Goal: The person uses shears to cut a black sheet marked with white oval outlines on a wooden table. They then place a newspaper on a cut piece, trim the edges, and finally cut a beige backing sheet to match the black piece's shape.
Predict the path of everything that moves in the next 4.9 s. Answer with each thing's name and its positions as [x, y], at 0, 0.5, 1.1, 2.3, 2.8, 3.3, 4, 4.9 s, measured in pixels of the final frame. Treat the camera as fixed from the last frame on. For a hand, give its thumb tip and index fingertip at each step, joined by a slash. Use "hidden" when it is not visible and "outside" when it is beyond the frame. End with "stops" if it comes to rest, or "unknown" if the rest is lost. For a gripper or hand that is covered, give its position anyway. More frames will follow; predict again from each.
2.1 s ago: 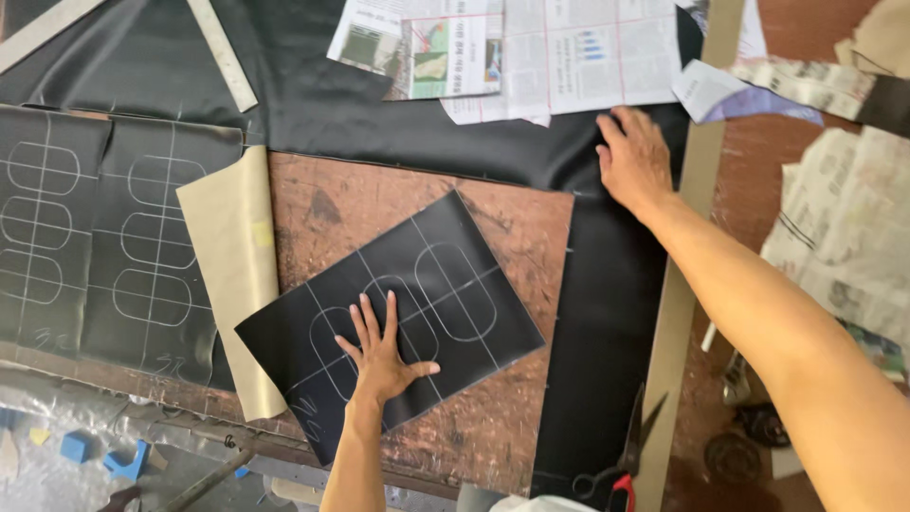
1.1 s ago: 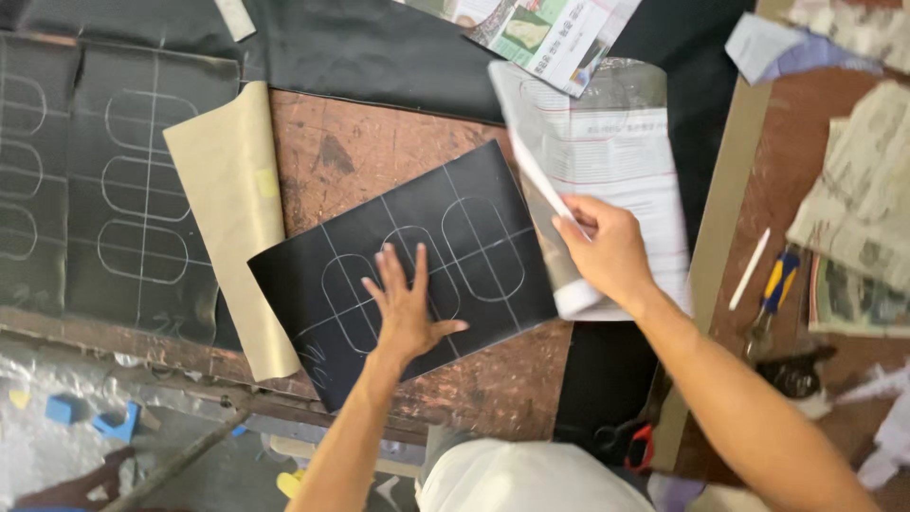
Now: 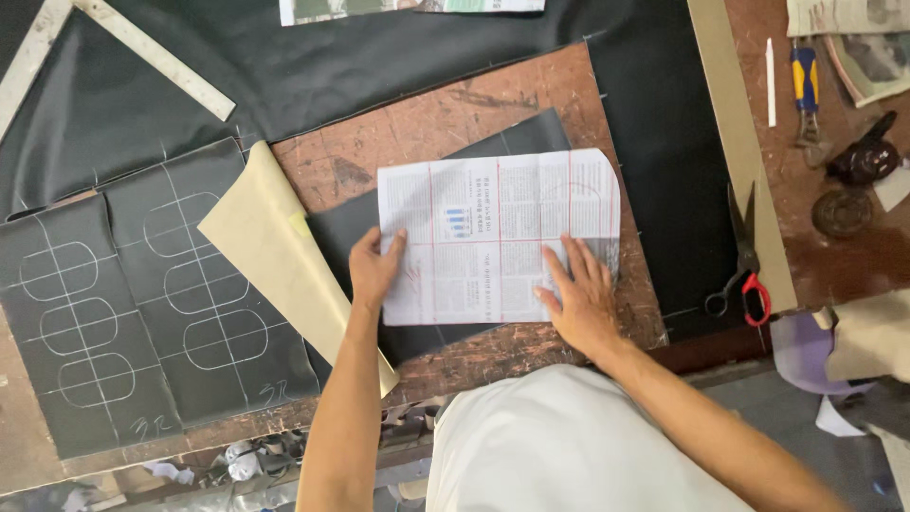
newspaper pattern with red lines: [498, 238] [464, 251] [465, 242] [460, 235] stops
left hand: [402, 232]/[394, 237] [396, 274]/[366, 247] [567, 283]/[564, 221] [562, 282]/[558, 217] [562, 282]/[558, 217] [562, 280]/[559, 215] [563, 280]/[559, 215] [572, 268]/[557, 219]
right hand: [539, 292]/[546, 249] [542, 288]/[544, 249] [581, 287]/[612, 247] stops

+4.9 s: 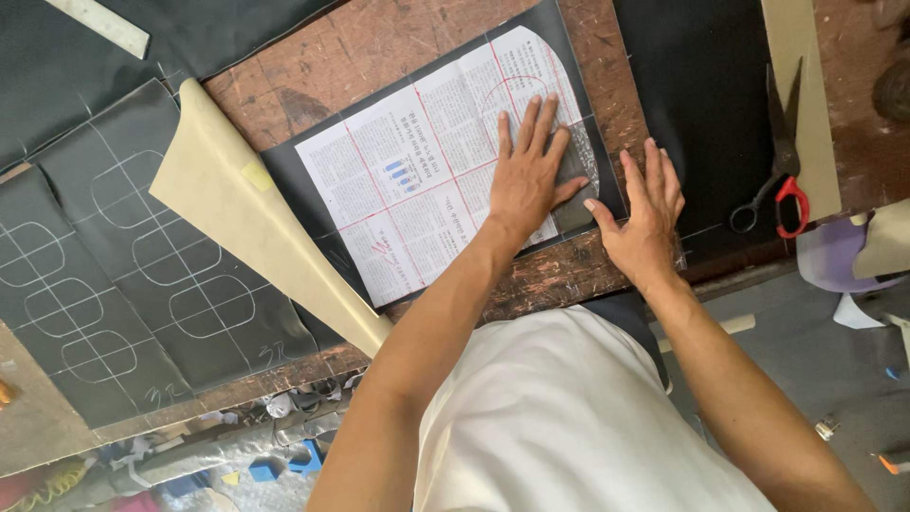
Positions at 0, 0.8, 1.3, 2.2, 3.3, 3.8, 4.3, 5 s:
shears with red and black handles: [785, 159] [785, 159] [785, 159] [782, 165] [602, 313] [572, 302] [570, 297] [569, 295]
left hand: [583, 188]/[562, 131] [591, 184]/[572, 110] [591, 183]/[573, 106] [589, 219]/[572, 125] [588, 226]/[574, 120] stops
right hand: [588, 206]/[625, 154] [587, 205]/[623, 155] [587, 205]/[623, 153] [738, 214]/[770, 186] [568, 364]/[577, 338] [539, 336]/[544, 329] [534, 325]/[542, 320] [529, 321]/[541, 319]

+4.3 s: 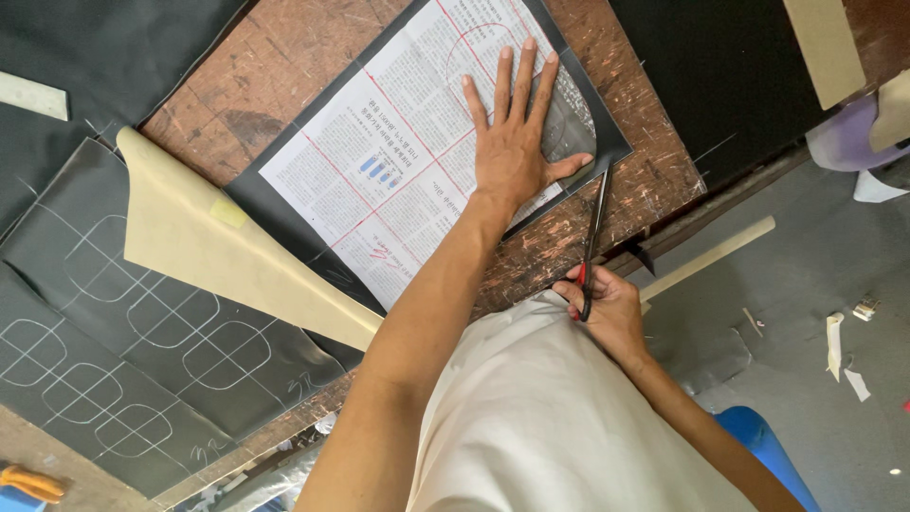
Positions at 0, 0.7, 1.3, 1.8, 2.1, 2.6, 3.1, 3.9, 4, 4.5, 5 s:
shears with red and black handles: [590, 247] [589, 246] [590, 245] [596, 243] [599, 241] [605, 231] [610, 217] [623, 194] [624, 193] [629, 182] [642, 175]
left hand: [594, 170]/[552, 57] [592, 173]/[551, 59] [592, 171]/[561, 63] [591, 170]/[570, 69] stops
right hand: [559, 286]/[566, 279] [553, 283]/[564, 278] [555, 283]/[566, 279] [563, 281]/[574, 273] [567, 282]/[577, 273] [576, 275]/[586, 263] [583, 266]/[592, 251] [604, 250]/[611, 232] [605, 249]/[613, 231] [617, 241]/[622, 224] [632, 236]/[640, 218]

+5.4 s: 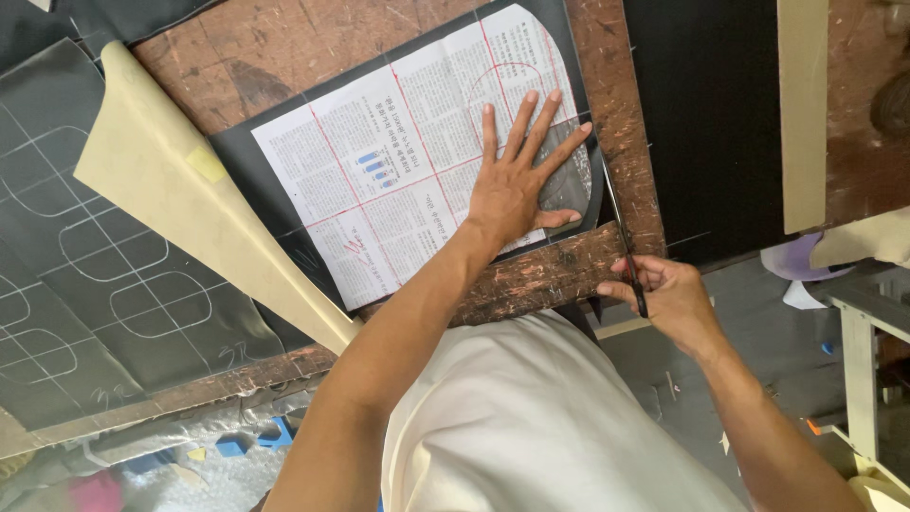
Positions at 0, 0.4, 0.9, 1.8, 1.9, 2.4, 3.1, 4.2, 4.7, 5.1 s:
black sheet with white ovals and beige backing: [418, 161] [418, 161] [418, 161] [411, 166] [381, 183] [335, 218] [450, 195] [438, 227] [438, 218] [440, 217]
newspaper pattern with red lines: [422, 158] [422, 158] [394, 109] [108, 75] stops
shears with red and black handles: [624, 239] [635, 235] [715, 202] [714, 161] stops
left hand: [577, 229]/[588, 126] [576, 227]/[588, 125] [517, 91]/[540, 31] [389, 220]/[372, 181] [305, 222]/[276, 189] [246, 282]/[191, 267] [330, 264]/[305, 232] [314, 270]/[276, 229] [295, 226]/[258, 199] [293, 227]/[261, 201]
right hand: [602, 291]/[613, 274] [604, 284]/[614, 271] [668, 258]/[730, 217] [595, 206]/[559, 181] [581, 209]/[557, 195] [506, 244]/[474, 240] [608, 235]/[584, 228] [590, 215]/[585, 184] [580, 185]/[576, 168] [574, 174]/[575, 158]

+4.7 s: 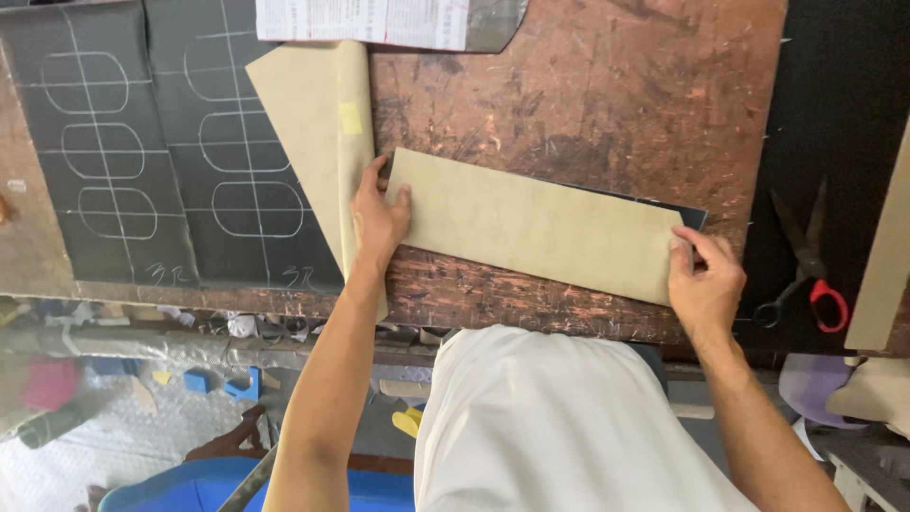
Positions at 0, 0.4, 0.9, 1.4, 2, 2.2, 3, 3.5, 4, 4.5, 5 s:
shears with red and black handles: [809, 265] [809, 265] [809, 265] [809, 265] [809, 265] [809, 265] [809, 265] [800, 279] [665, 371] [654, 351] [657, 345]
left hand: [404, 190]/[384, 156] [401, 190]/[386, 158] [401, 193]/[395, 161] [399, 194]/[396, 162] [553, 234]/[574, 202] [657, 265]/[663, 228] [656, 282]/[654, 226] [655, 283]/[660, 228] [657, 286]/[663, 234] [659, 286]/[670, 251] [660, 287]/[670, 251]
right hand: [675, 244]/[678, 228] [673, 233]/[680, 219] [670, 237]/[677, 222] [671, 236]/[677, 221] [668, 236]/[677, 222] [671, 235]/[679, 221] [785, 310]/[827, 295] [762, 329]/[807, 288] [634, 413]/[639, 393] [613, 384]/[624, 369] [610, 380]/[633, 370]

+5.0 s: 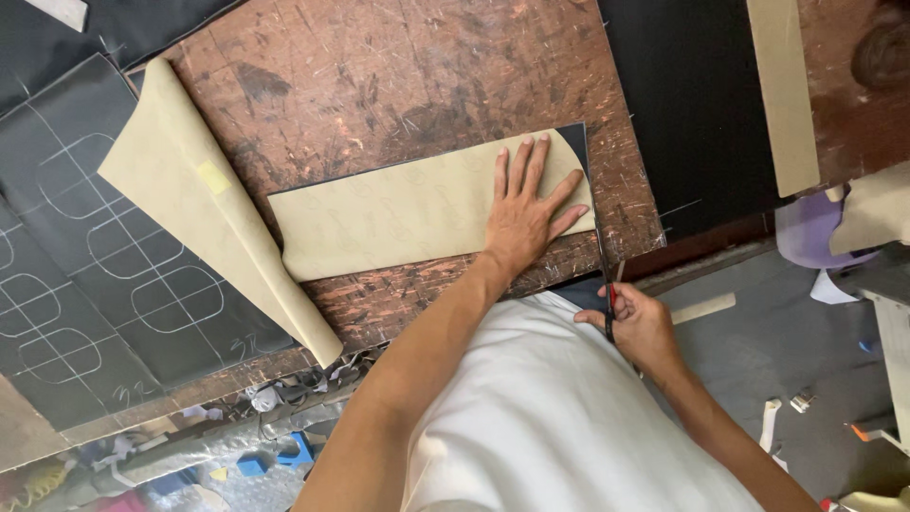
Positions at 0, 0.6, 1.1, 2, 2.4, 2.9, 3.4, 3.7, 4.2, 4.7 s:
shears with red and black handles: [604, 267] [610, 271] [617, 261] [619, 233] [618, 225] [619, 215] [618, 207] [621, 200] [621, 195] [761, 92]
left hand: [584, 211]/[579, 171] [585, 210]/[580, 172] [586, 210]/[577, 168] [584, 209]/[565, 158] [583, 211]/[559, 153] [584, 211]/[554, 148] [583, 211]/[549, 146] [583, 212]/[548, 146] [579, 210]/[546, 145] [656, 271]/[644, 243]
right hand: [579, 319]/[600, 299] [588, 318]/[602, 302] [599, 310]/[612, 293] [609, 287]/[620, 270] [609, 281]/[619, 261] [613, 270]/[620, 251] [617, 260]/[625, 240] [620, 255]/[629, 235] [622, 247]/[627, 231] [728, 163]/[781, 144]

